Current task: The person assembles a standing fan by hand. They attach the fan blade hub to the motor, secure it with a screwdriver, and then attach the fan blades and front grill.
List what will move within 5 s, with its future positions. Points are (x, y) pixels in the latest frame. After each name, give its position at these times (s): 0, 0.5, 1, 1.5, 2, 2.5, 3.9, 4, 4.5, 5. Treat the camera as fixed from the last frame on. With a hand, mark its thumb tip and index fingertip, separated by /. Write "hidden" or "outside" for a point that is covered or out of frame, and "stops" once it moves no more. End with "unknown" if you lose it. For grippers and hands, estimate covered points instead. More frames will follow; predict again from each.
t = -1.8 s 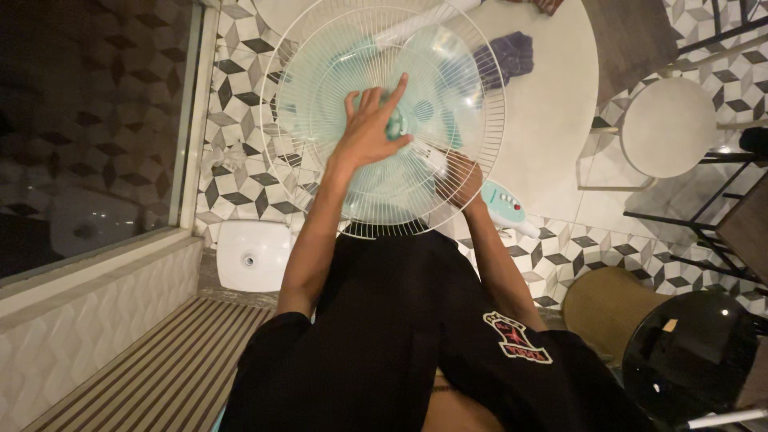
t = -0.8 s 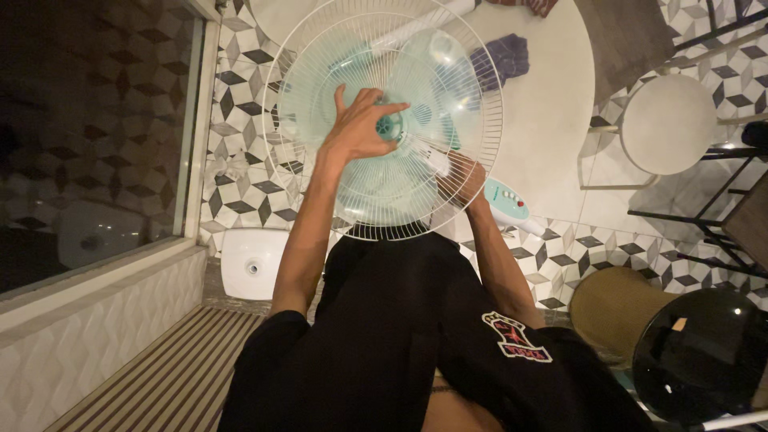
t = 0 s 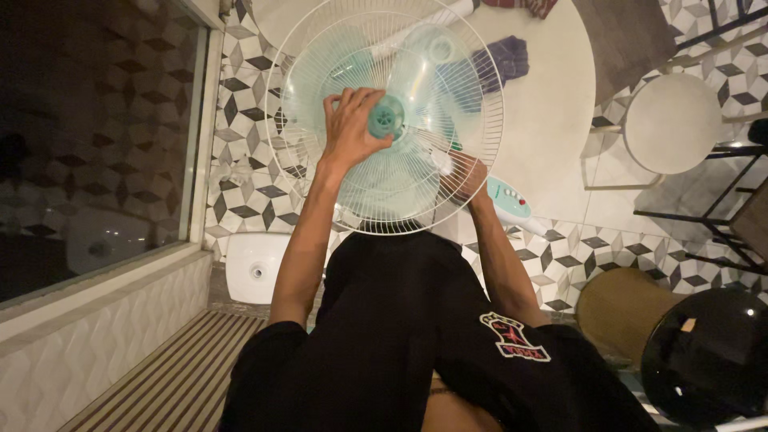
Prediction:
white standing fan body with wire rear grill: (410, 138) (415, 136) (412, 136) (411, 134) (405, 136) (405, 146) (406, 143) (408, 141) (399, 146) (393, 151)
translucent teal fan blade: (384, 118) (388, 116) (389, 115) (387, 112) (382, 115) (383, 122) (374, 127) (379, 125) (378, 130) (361, 129)
left hand: (390, 141)/(383, 93) (405, 139)/(384, 96) (407, 136)/(385, 93) (409, 139)/(382, 85) (404, 134)/(375, 77) (402, 133)/(383, 95) (393, 146)/(369, 122) (393, 138)/(373, 117) (376, 131)/(374, 128) (363, 127)/(360, 125)
right hand: (438, 171)/(447, 152) (444, 174)/(448, 156) (442, 171)/(445, 154) (438, 173)/(443, 159) (434, 175)/(440, 156) (430, 176)/(436, 158) (436, 175)/(443, 157) (432, 175)/(438, 162) (427, 178)/(436, 155) (476, 144)/(479, 127)

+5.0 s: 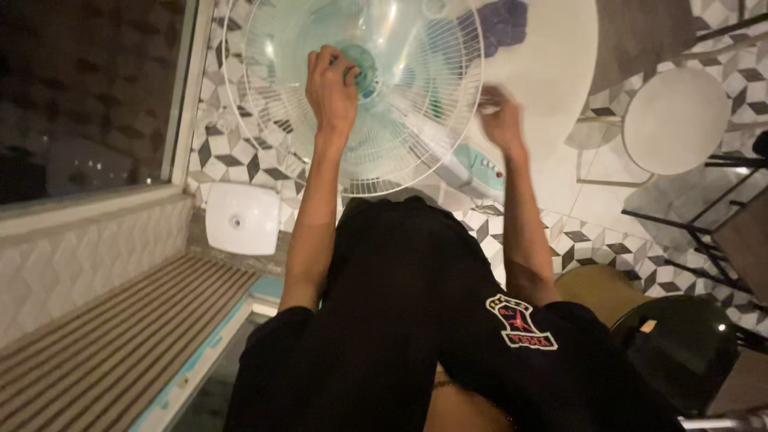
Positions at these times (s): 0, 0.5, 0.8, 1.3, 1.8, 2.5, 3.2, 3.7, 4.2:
white standing fan body with wire rear grill: (386, 102) (377, 96) (367, 92) (361, 96) (368, 91) (393, 98) (384, 113) (379, 116) (386, 105)
translucent teal fan blade: (354, 72) (352, 62) (339, 58) (329, 62) (337, 59) (363, 73) (350, 88) (352, 91) (363, 80)
left hand: (357, 71)/(353, 68) (345, 69)/(344, 59) (344, 94)/(299, 73) (340, 100)/(310, 79) (240, 85)/(200, 77) (247, 109)/(228, 86) (366, 98)/(336, 52) (376, 94)/(341, 46) (381, 93)/(350, 53)
right hand: (474, 106)/(480, 88) (360, 91)/(361, 40) (359, 87)/(360, 40) (458, 43)/(463, 33) (466, 45)/(456, 46) (476, 120)/(473, 106) (420, 166)/(434, 134) (480, 87)/(485, 67) outside/(474, 8)

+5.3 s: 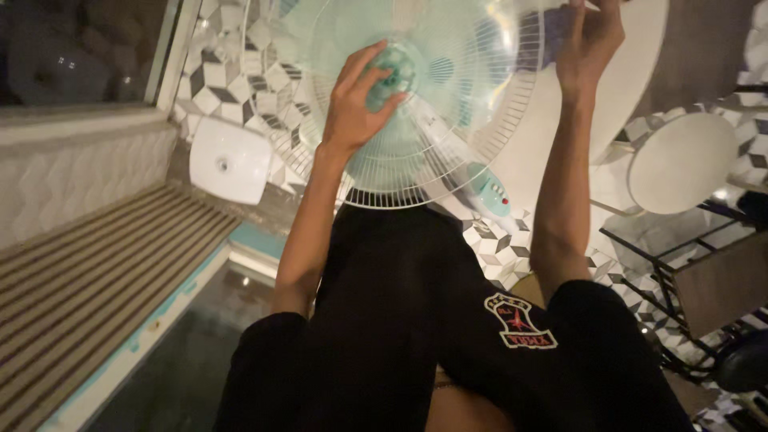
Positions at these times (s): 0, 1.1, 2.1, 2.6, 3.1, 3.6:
white standing fan body with wire rear grill: (414, 102) (394, 124) (398, 128) (400, 124) (393, 121) (400, 116)
translucent teal fan blade: (390, 72) (380, 86) (375, 89) (373, 90) (371, 86) (378, 79)
white plastic ring nut: hidden (387, 87) (534, 82) (500, 118) (482, 121) (482, 121)
left hand: (400, 96)/(387, 80) (382, 90)/(379, 52) (385, 115)/(376, 76) (382, 119)/(372, 88) (379, 114)/(370, 85) (374, 84)/(370, 80)
right hand: (574, 2)/(575, 2) (391, 112)/(390, 96) (522, 95)/(536, 87) (509, 116)/(507, 113) (541, 79)/(543, 71) (494, 67)/(525, 44)

